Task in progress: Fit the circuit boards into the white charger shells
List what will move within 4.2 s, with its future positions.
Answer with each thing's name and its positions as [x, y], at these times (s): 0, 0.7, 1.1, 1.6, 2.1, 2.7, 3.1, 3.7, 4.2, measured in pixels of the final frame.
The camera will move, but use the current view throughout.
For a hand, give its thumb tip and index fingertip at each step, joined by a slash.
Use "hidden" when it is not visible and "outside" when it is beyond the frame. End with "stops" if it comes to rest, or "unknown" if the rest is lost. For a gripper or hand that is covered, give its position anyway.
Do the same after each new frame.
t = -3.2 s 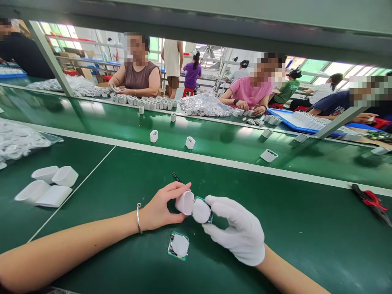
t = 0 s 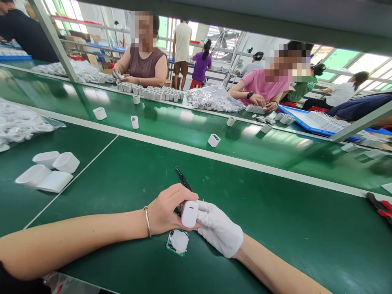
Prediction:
white charger shell: [190, 214] [186, 200] [157, 177] [150, 188] stops
green circuit board with white pad: hidden hidden [193, 208] [185, 217] [180, 210] [182, 213] [183, 216] [183, 220] [183, 224]
black tweezers: [183, 179] [183, 179] [183, 179] [183, 179] [201, 178] [237, 205] [228, 203] [241, 205] [236, 205]
left hand: [201, 221]/[200, 200] [202, 217]/[196, 188] [163, 177]/[166, 167] [187, 228]/[191, 203] [180, 220]/[184, 200] [180, 223]/[188, 198] [185, 235]/[190, 202] [183, 233]/[193, 204] [184, 236]/[193, 207]
right hand: [191, 213]/[184, 207] [196, 201]/[185, 201] [199, 198]/[189, 192] [200, 194]/[194, 197] [195, 186]/[196, 182] [211, 207]/[211, 204] [210, 203]/[210, 193] [212, 211]/[205, 197] [205, 212]/[197, 204]

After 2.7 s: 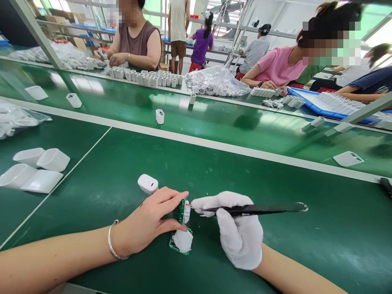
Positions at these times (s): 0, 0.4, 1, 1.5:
green circuit board with white pad: [183, 212] [184, 214] [184, 220] [185, 224]
black tweezers: [254, 210] [240, 207] [261, 212] [253, 210]
left hand: [182, 221]/[189, 195] [188, 236]/[191, 198] [185, 234]/[195, 201] [186, 238]/[196, 204]
right hand: [217, 207]/[217, 203] [216, 201]/[215, 190] [219, 212]/[210, 196] [210, 213]/[200, 204]

